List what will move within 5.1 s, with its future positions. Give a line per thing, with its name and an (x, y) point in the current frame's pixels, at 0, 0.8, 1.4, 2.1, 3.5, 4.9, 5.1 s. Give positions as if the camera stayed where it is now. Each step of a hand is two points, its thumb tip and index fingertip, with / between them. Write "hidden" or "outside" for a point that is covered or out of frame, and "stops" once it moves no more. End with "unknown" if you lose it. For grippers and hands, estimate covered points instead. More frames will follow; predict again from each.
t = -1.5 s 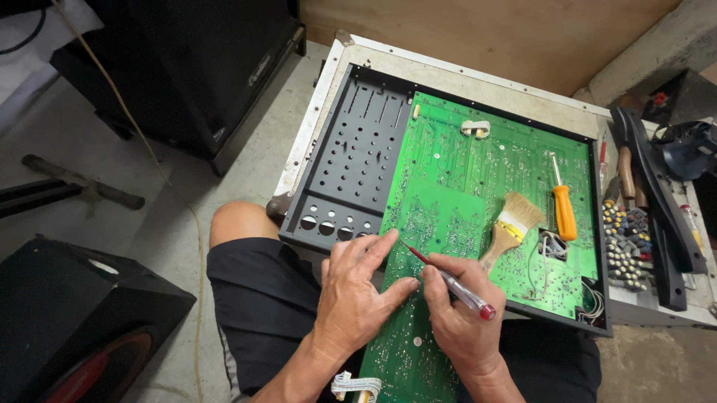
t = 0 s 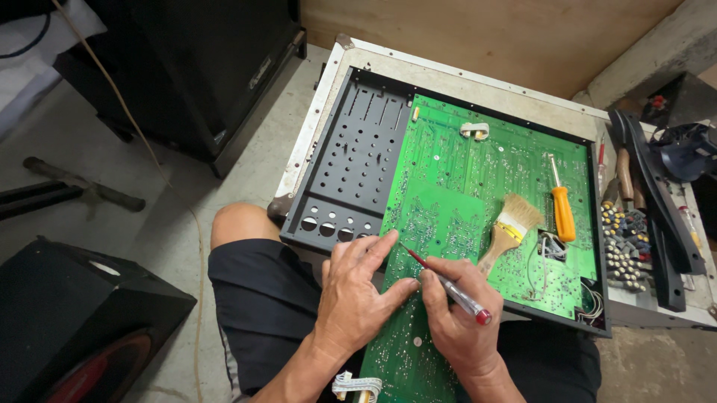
clear tester screwdriver with red cap: (446, 283) (452, 285) (447, 292) (436, 296) (437, 288) stops

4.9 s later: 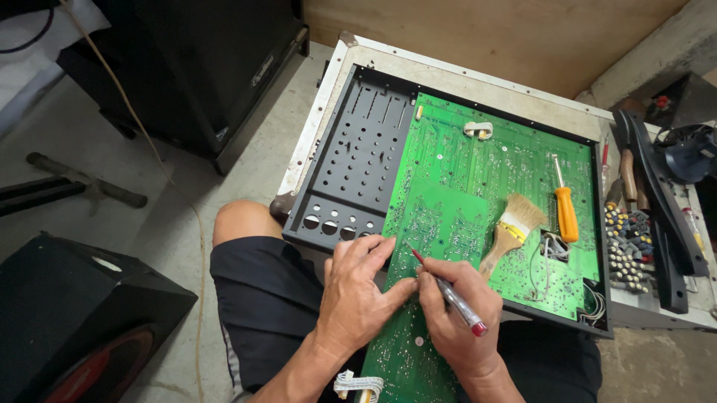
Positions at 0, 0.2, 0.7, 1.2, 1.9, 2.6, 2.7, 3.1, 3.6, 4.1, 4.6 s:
clear tester screwdriver with red cap: (444, 288) (442, 290) (462, 286) (448, 296) (435, 301) (435, 300) (435, 300) (434, 302) (438, 300) (435, 300) (445, 295)
right hand: (424, 273)/(429, 260) (421, 273)/(426, 262) (440, 272)/(448, 260) (427, 279)/(435, 270) (416, 282)/(423, 273) (414, 282)/(425, 275) (414, 282)/(425, 275) (418, 278)/(426, 273) (418, 280)/(428, 274) (415, 281)/(424, 275) (426, 275)/(436, 270)

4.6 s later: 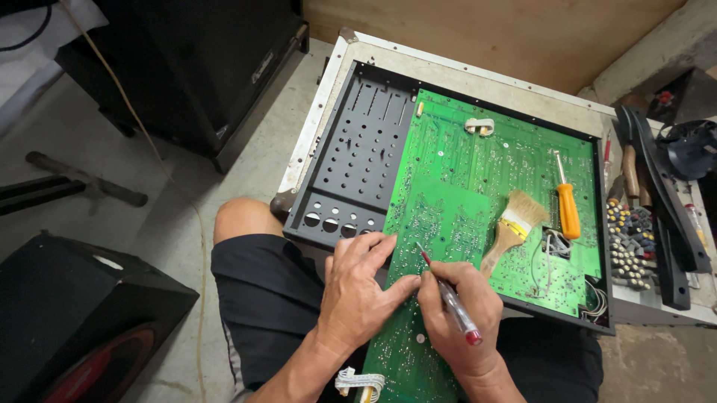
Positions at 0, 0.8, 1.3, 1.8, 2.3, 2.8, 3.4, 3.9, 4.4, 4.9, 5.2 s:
clear tester screwdriver with red cap: (446, 292) (465, 283) (499, 249) (478, 265) (466, 274) (463, 276) (463, 279) (461, 278) (472, 274) (491, 217) (487, 214)
right hand: (427, 272)/(437, 267) (444, 265)/(453, 258) (473, 235)/(473, 234) (449, 245)/(450, 243) (440, 253)/(444, 249) (441, 253)/(446, 249) (440, 257)/(444, 252) (436, 258)/(441, 251) (446, 251)/(455, 244) (475, 215)/(472, 209) (470, 212)/(466, 213)

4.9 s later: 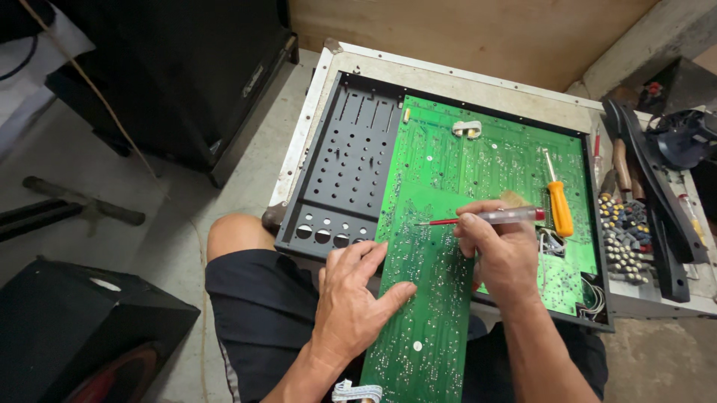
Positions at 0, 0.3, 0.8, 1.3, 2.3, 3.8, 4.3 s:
clear tester screwdriver with red cap: (484, 218) (481, 216) (480, 216) (478, 216) (477, 214) (450, 296) (449, 294)
right hand: (468, 217)/(465, 212) (463, 214)/(460, 216) (465, 212)/(460, 213) (466, 213)/(458, 217) (465, 212)/(458, 217) (435, 286)/(439, 268) (435, 282)/(438, 268)

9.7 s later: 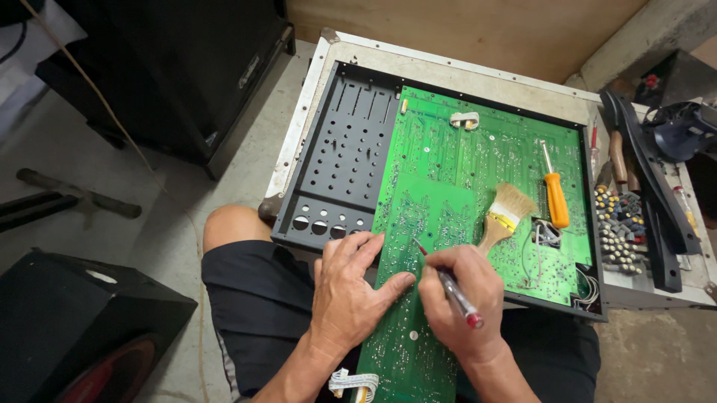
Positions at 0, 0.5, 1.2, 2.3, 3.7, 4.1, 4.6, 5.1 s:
clear tester screwdriver with red cap: (447, 281) (445, 282) (451, 283) (456, 289) (420, 297) (430, 287) (434, 299) (438, 298)
right hand: (429, 267)/(433, 262) (429, 266)/(433, 262) (434, 264)/(438, 259) (437, 272)/(445, 265) (409, 287)/(411, 269) (416, 279)/(422, 264) (420, 280)/(427, 273) (423, 278)/(431, 271)

